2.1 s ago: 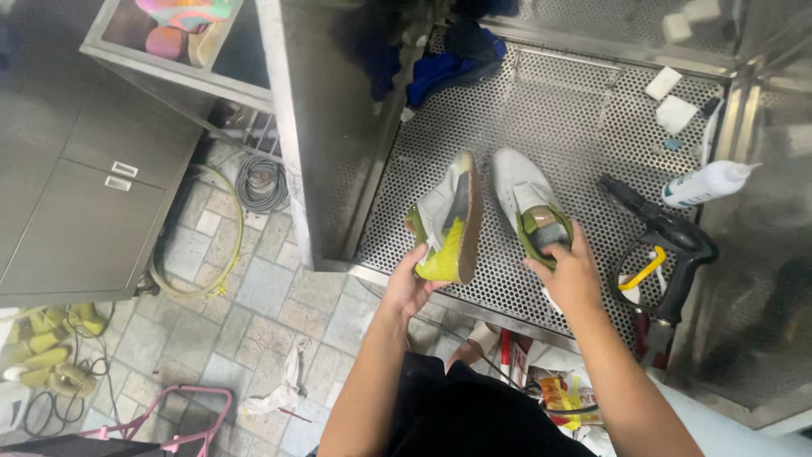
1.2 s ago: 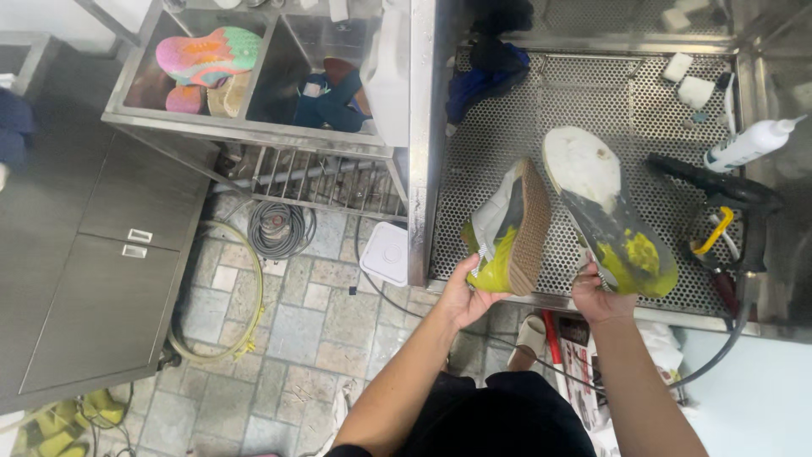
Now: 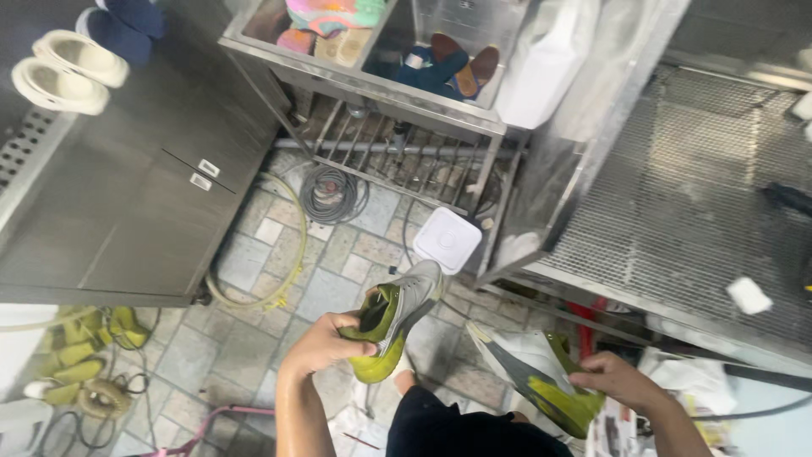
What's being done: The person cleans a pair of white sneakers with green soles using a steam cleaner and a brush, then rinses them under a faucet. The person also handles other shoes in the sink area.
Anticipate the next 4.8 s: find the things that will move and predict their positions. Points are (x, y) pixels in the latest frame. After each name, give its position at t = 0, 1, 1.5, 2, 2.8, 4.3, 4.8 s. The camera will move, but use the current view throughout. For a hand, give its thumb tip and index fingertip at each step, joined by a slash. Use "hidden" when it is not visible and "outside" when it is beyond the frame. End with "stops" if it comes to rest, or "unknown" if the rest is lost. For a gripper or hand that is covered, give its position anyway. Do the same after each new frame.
white sneaker with green heel: (395, 317) (251, 84) (223, 13) (224, 2) stops
white sneaker with green heel: (539, 378) (319, 66) outside outside stops
pink, orange and mint sneaker: (334, 11) (334, 11) (334, 11) (334, 11) outside outside outside
white sneaker with beige sole: (353, 47) (353, 47) (353, 47) (353, 47) (375, 38) outside outside
left hand: (371, 348)/(369, 340) (244, 99)/(234, 102) (227, 24)/(218, 26) outside outside outside outside
right hand: (570, 377)/(579, 388) (324, 86)/(338, 86) (236, 22)/(250, 21) (328, 30)/(355, 21) (350, 48)/(385, 29) (382, 31)/(391, 17) (372, 40)/(376, 38)

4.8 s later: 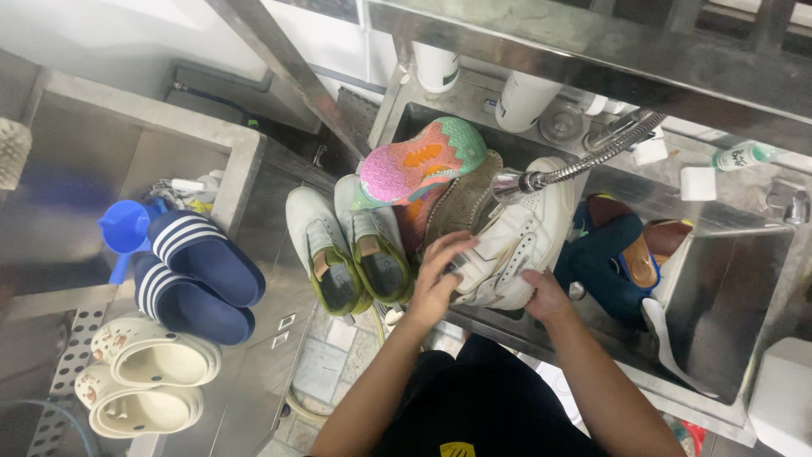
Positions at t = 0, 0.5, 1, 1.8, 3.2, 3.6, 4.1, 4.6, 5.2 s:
pink, orange and mint sneaker: (414, 221) (414, 221) (414, 221) (414, 221) (414, 221) (414, 221) (414, 221) (414, 221) (428, 206)
left hand: (469, 283)/(477, 250) (489, 286)/(478, 265) (481, 282)/(475, 249) (462, 247)/(449, 208) (486, 262)/(475, 224) (497, 257)/(474, 223) (496, 255)/(476, 224) (489, 250)/(478, 221) (442, 234)/(405, 212)
right hand: (524, 272)/(514, 250) (537, 285)/(510, 251) (529, 283)/(508, 251) (488, 240)/(522, 198) (487, 225)/(512, 210) (484, 227)/(511, 214) (487, 226)/(513, 215) (483, 238)/(509, 210) (491, 239)/(511, 207)

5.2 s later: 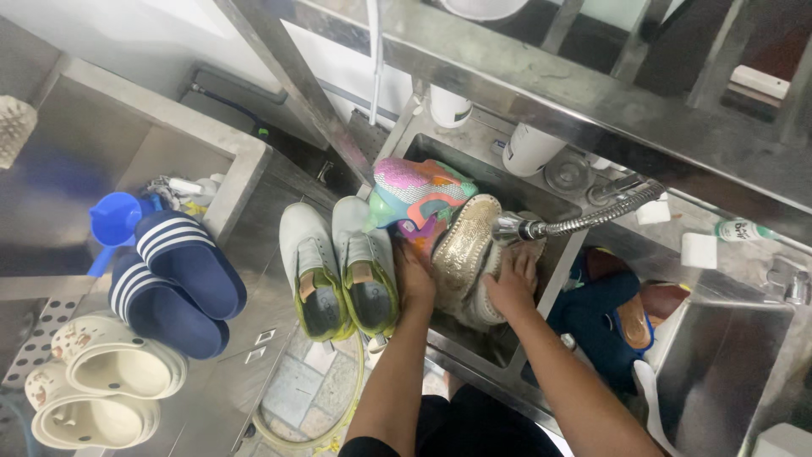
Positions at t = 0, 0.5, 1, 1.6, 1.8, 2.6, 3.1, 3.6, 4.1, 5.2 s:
white sneaker with beige sole: (502, 270) (521, 254) (513, 260) (507, 265) (507, 264) (507, 263) (507, 265) (509, 261) (505, 269) (504, 268)
left hand: (434, 264)/(399, 237) (436, 263)/(409, 240) (435, 263)/(409, 239) (434, 262)/(407, 237) (431, 265)/(406, 240) (432, 255)/(408, 236) (435, 251)/(403, 226) (440, 260)/(405, 226) (462, 281)/(462, 250) (479, 286)/(474, 263)
right hand: (483, 275)/(506, 245) (471, 280)/(479, 244) (463, 291)/(478, 242) (469, 289)/(475, 242) (468, 290)/(475, 240) (469, 290)/(475, 240) (468, 290)/(475, 240) (470, 289)/(475, 239) (474, 290)/(477, 243) (474, 311)/(494, 254)

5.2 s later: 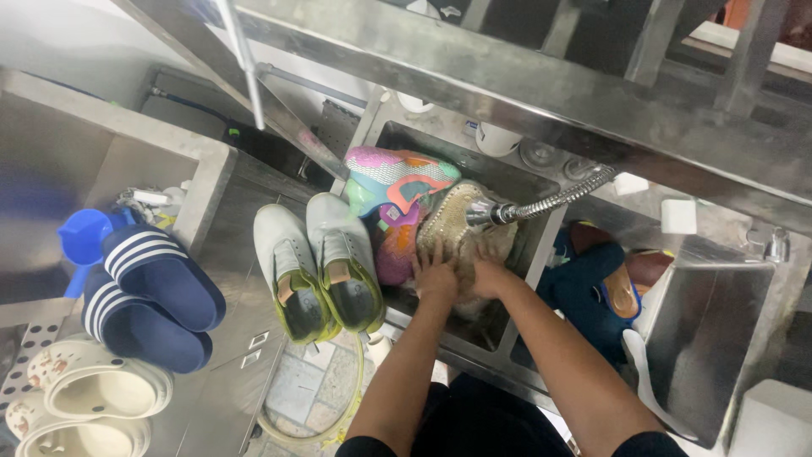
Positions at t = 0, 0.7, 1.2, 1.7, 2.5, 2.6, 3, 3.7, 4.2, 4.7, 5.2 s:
white sneaker with beige sole: (487, 254) (489, 255) (487, 255) (487, 255) (490, 246) (488, 249) (480, 283) (514, 300) (497, 280) stops
left hand: (463, 274)/(457, 251) (464, 273)/(458, 252) (463, 274)/(457, 250) (462, 274)/(457, 249) (456, 273)/(455, 263) (448, 270)/(444, 262) (436, 274)/(460, 282) (479, 308)/(497, 284) (493, 248)/(487, 232) outside outside
right hand: (460, 298)/(476, 240) (461, 302)/(476, 238) (461, 301)/(477, 240) (461, 303)/(476, 242) (454, 279)/(502, 247) (455, 283)/(503, 252) (500, 325)/(521, 286) (545, 343)/(518, 323) (550, 340)/(546, 320) outside outside

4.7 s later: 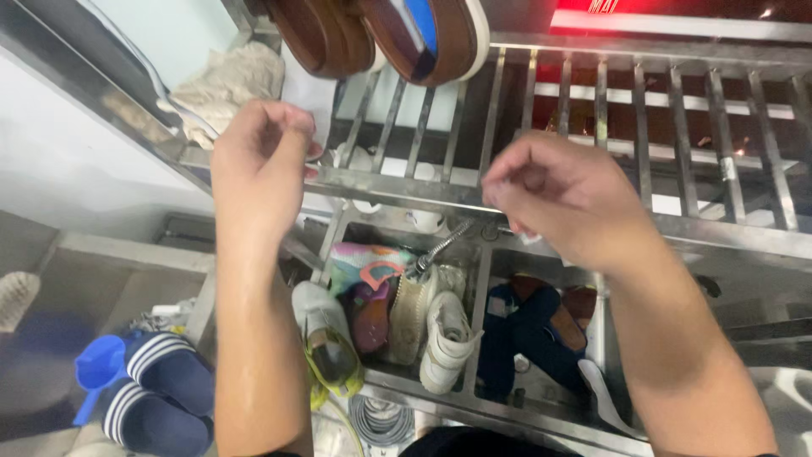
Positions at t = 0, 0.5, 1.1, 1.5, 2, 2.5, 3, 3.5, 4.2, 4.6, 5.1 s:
brown leather shoe with blue insole: (324, 32) outside outside outside outside outside outside outside outside outside (361, 51)
brown leather shoe with blue insole: (425, 34) outside outside outside outside outside (494, 17) outside outside outside (485, 48)
left hand: (300, 125)/(302, 132) (336, 21)/(327, 15) (351, 38)/(333, 17) (352, 30)/outside outside outside outside outside outside outside (323, 113)/(308, 68)
right hand: (490, 194)/(493, 191) (448, 13)/(464, 1) (460, 25)/outside (443, 17)/outside (448, 3)/outside outside (451, 9)/outside outside outside outside (474, 275)/(469, 247)

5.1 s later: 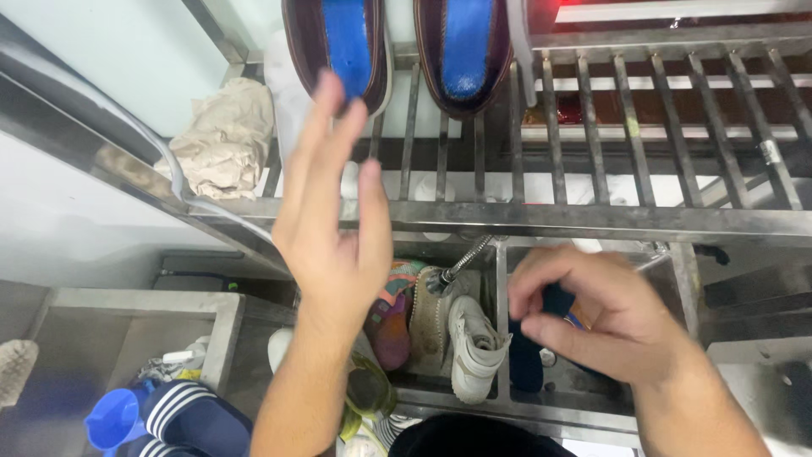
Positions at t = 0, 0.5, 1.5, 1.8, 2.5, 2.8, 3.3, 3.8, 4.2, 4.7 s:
white sneaker with beige sole: (473, 348) (480, 347) (482, 349) (482, 349) (482, 349) (482, 349) (482, 349) (479, 341) (470, 321) (469, 302)
left hand: (366, 173)/(354, 133) (457, 327)/(446, 322) (440, 272)/(441, 267) (430, 272)/(439, 270) (420, 290)/(436, 282) (433, 278)/(446, 275) (436, 266)/(444, 271) (470, 323)/(482, 343) (451, 324)/(463, 322) (451, 316)/(447, 285)
right hand: (532, 318)/(525, 290) (533, 265)/(547, 230) (492, 324)/(489, 317) (451, 300)/(447, 296) (424, 292)/(421, 294) (446, 285)/(442, 278) (495, 327)/(519, 342) (484, 337)/(499, 360) (481, 328)/(485, 327) (477, 314)/(465, 294)

